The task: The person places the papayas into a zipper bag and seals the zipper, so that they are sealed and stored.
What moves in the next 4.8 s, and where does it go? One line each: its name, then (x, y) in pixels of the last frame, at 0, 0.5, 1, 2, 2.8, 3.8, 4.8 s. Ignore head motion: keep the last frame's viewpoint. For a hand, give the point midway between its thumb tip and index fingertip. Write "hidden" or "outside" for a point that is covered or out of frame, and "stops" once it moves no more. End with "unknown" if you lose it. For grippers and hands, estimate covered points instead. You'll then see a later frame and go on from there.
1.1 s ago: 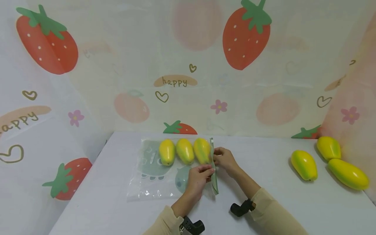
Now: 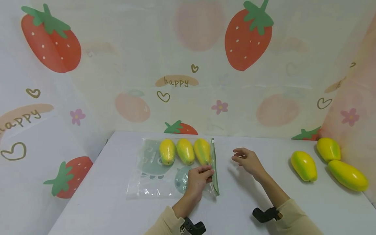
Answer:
right hand: (227, 152) (240, 149) (252, 147) (278, 146) (292, 152) (295, 159) (294, 159)

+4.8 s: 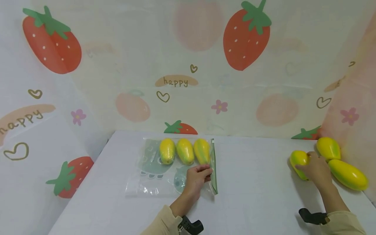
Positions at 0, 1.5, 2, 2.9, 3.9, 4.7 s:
yellow-green papaya: (301, 164) (270, 160) (258, 159) (241, 158) (227, 159) (220, 161)
right hand: (294, 158) (264, 153) (253, 152) (237, 150) (224, 151) (214, 153)

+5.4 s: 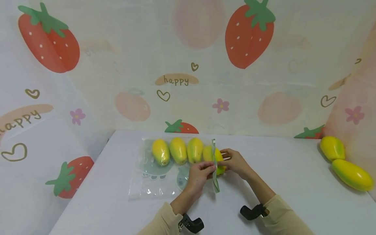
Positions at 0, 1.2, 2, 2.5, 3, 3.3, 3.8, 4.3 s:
yellow-green papaya: (161, 152) (154, 154) (151, 155) stops
yellow-green papaya: (178, 151) (172, 152) (169, 153) stops
yellow-green papaya: (195, 151) (189, 151) (186, 151) stops
yellow-green papaya: (213, 159) (206, 152) (203, 152) stops
right hand: (214, 155) (209, 149) (209, 150) (208, 153) (216, 152) (227, 151) (247, 149) (268, 147)

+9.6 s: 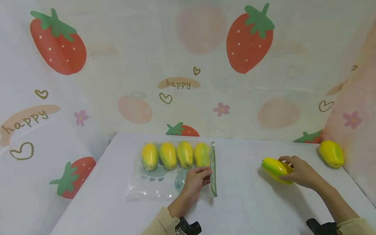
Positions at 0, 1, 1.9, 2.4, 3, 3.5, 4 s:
yellow-green papaya: (278, 170) (238, 167) (218, 175) (214, 174) (210, 175) (202, 177) (194, 176)
right hand: (270, 166) (234, 163) (216, 167) (216, 166) (214, 167) (210, 170) (210, 172)

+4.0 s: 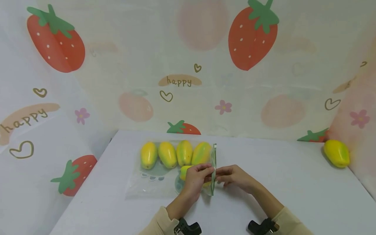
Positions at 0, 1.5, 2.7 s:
right hand: (212, 171) (263, 144) (312, 143)

